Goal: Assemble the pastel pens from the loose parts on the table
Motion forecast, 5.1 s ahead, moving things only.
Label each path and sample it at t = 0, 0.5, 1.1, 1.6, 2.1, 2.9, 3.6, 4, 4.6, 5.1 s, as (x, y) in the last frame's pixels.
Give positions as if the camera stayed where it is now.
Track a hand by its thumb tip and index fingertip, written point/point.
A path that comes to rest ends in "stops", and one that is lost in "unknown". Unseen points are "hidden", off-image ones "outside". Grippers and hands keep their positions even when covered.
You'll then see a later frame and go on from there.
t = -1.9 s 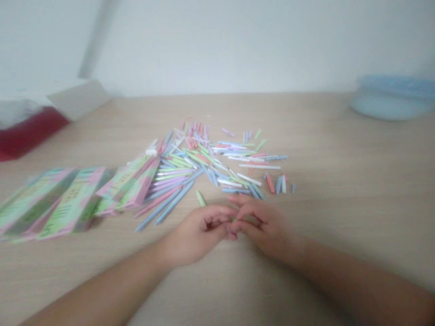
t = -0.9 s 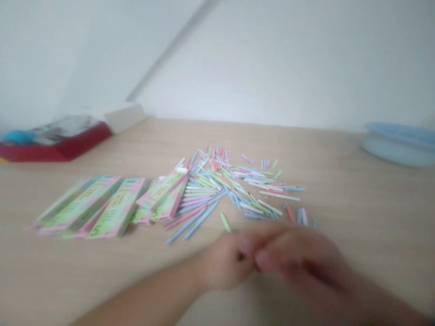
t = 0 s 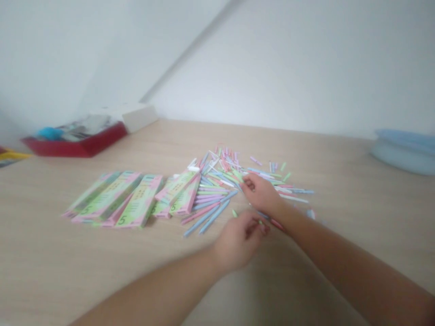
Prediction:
green pen barrel: (239, 177) (263, 224) (262, 228) (271, 224) (287, 217) (277, 241) (270, 231) stops
green tapered pen tip section: (235, 214) hidden hidden hidden (247, 224) hidden hidden hidden hidden hidden
left hand: (263, 229)/(266, 225) (255, 210)/(252, 208) (260, 218)/(261, 215) (259, 231)/(265, 207) (243, 226)/(249, 221) (251, 232)/(256, 229) (267, 244)/(258, 248) stops
right hand: (241, 185)/(240, 183) (267, 237)/(263, 238) (266, 238)/(263, 242) (272, 234)/(267, 230) (281, 225)/(281, 231) (272, 248)/(272, 245) (284, 210)/(279, 206) (258, 190)/(256, 192) (244, 187)/(245, 183) (253, 191)/(255, 188)

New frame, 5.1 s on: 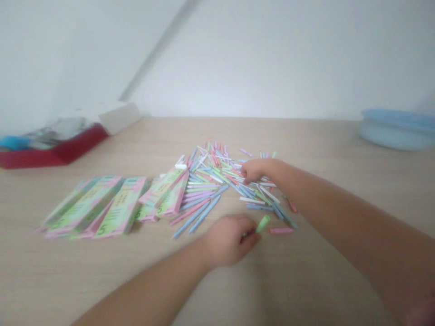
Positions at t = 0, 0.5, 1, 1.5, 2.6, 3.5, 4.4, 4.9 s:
green pen barrel: (262, 224) (262, 224) (253, 211) (254, 218) (259, 221) (254, 220) stops
white ink refill: hidden hidden (272, 170) (261, 177) (268, 224) (266, 217) stops
left hand: (257, 238)/(251, 242) (258, 237)/(249, 242) (251, 224)/(246, 232) (245, 222)/(245, 223) (261, 239)/(273, 240) (247, 216)/(248, 219) stops
right hand: (244, 184)/(246, 180) (252, 177)/(255, 182) (267, 175)/(262, 180) (259, 180)/(261, 183) (267, 246)/(272, 248) (270, 214)/(279, 230) (271, 212)/(282, 228) (269, 215)/(278, 228)

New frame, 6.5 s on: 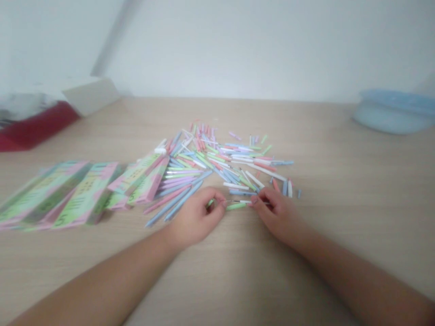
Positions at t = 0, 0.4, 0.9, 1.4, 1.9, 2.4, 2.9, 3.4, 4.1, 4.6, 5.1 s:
green pen barrel: (235, 206) (236, 206) (235, 206) (236, 204) (234, 202) (237, 203) (232, 202) (234, 197) (236, 200) (239, 206) (239, 208)
green tapered pen tip section: (211, 203) (211, 203) (214, 207) (212, 207) (211, 206) (217, 210) hidden hidden hidden hidden hidden
white ink refill: (249, 202) (249, 203) (244, 206) (245, 206) (243, 204) (237, 213) (254, 197) (261, 188) (255, 197) (260, 202) (261, 202)
left hand: (223, 204)/(224, 206) (223, 205)/(225, 206) (229, 209)/(229, 210) (229, 207)/(231, 209) (227, 204)/(229, 206) (231, 214)/(235, 205) (225, 208)/(224, 208) (223, 203)/(223, 202) (227, 205)/(227, 205) (230, 210)/(230, 208) (230, 212)/(229, 212)
right hand: (253, 197)/(259, 208) (252, 198)/(260, 209) (248, 204)/(254, 210) (246, 208)/(248, 209) (254, 196)/(256, 203) (242, 215)/(237, 218) (254, 194)/(255, 199) (266, 184)/(266, 187) (242, 215)/(242, 203) (260, 202)/(256, 201) (260, 201)/(255, 202)

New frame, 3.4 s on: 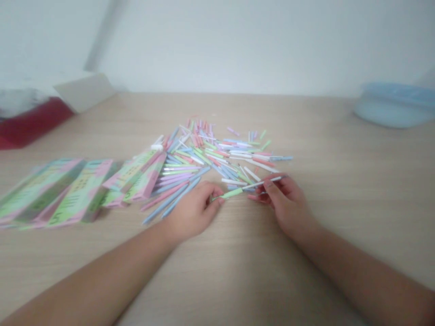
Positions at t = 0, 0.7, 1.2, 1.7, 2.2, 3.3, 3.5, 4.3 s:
green pen barrel: (232, 193) (234, 196) (237, 202) (237, 204) (237, 194) (224, 186) (216, 178) (228, 190)
green tapered pen tip section: hidden hidden hidden hidden (215, 204) (225, 216) (226, 211) (278, 174)
white ink refill: (260, 184) (253, 193) (258, 197) (259, 198) (253, 179) (222, 165) (216, 157) (248, 183)
left hand: (221, 200)/(221, 199) (225, 201)/(225, 201) (228, 206)/(228, 204) (227, 208)/(227, 208) (231, 202)/(229, 207) (231, 201)/(235, 199) (222, 191)/(225, 186) (225, 194)/(222, 196)
right hand: (264, 180)/(264, 182) (240, 211)/(241, 199) (258, 198)/(254, 196) (258, 197)/(253, 198) (233, 232)/(233, 224) (227, 223)/(234, 229) (230, 223)/(236, 227) (286, 174)/(285, 174)

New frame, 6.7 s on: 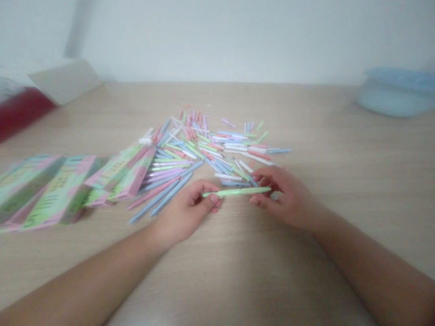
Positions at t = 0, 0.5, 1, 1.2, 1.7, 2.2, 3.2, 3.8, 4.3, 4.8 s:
green pen barrel: (226, 193) (227, 195) (228, 196) (227, 196) (227, 196) (228, 198) (211, 195) (211, 196) (225, 191) (229, 191)
green tapered pen tip section: (256, 190) (255, 195) (255, 196) (255, 195) (246, 196) (250, 199) (234, 206) (233, 206) (256, 198) (263, 194)
left hand: (220, 195)/(218, 198) (219, 196)/(218, 198) (220, 198)/(219, 200) (220, 197)/(219, 201) (220, 197)/(219, 199) (221, 199)/(219, 202) (200, 185)/(222, 194) (201, 183)/(225, 196) (211, 184)/(217, 184) (215, 189)/(218, 183)
right hand: (252, 198)/(250, 183) (252, 200)/(252, 192) (251, 199)/(251, 200) (249, 205)/(250, 191) (250, 195)/(251, 204) (247, 204)/(244, 203) (238, 214)/(248, 225) (237, 215)/(245, 223) (242, 201)/(236, 197) (250, 200)/(245, 192)

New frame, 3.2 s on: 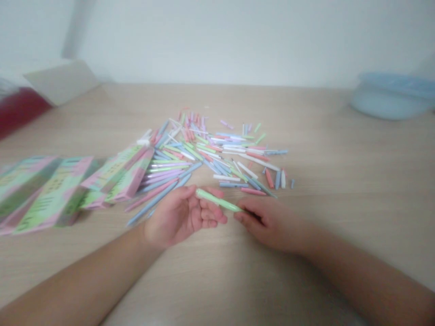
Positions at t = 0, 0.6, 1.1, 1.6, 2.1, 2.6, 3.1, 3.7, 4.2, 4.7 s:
green pen barrel: (209, 197) (209, 198) (223, 192) (227, 192) (217, 187) (219, 189) (219, 188) (229, 198) (231, 200) (233, 195)
green tapered pen tip section: (232, 207) (231, 207) (254, 199) (260, 194) (251, 191) (251, 194) (255, 190) (261, 189) (266, 193) (267, 187)
left hand: (198, 186)/(220, 195) (199, 184)/(223, 197) (209, 185)/(215, 185) (213, 190)/(216, 184) (203, 186)/(212, 182) (202, 181)/(213, 183) (201, 183)/(212, 182) (174, 166)/(216, 170) (176, 168)/(215, 170) (209, 186)/(218, 180)
right hand: (236, 215)/(246, 225) (235, 216)/(243, 224) (240, 202)/(234, 198) (248, 201)/(243, 193) (244, 192)/(241, 190) (239, 198)/(239, 192) (247, 192)/(243, 186) (252, 186)/(248, 192) (253, 191)/(249, 198) (252, 184)/(256, 194)

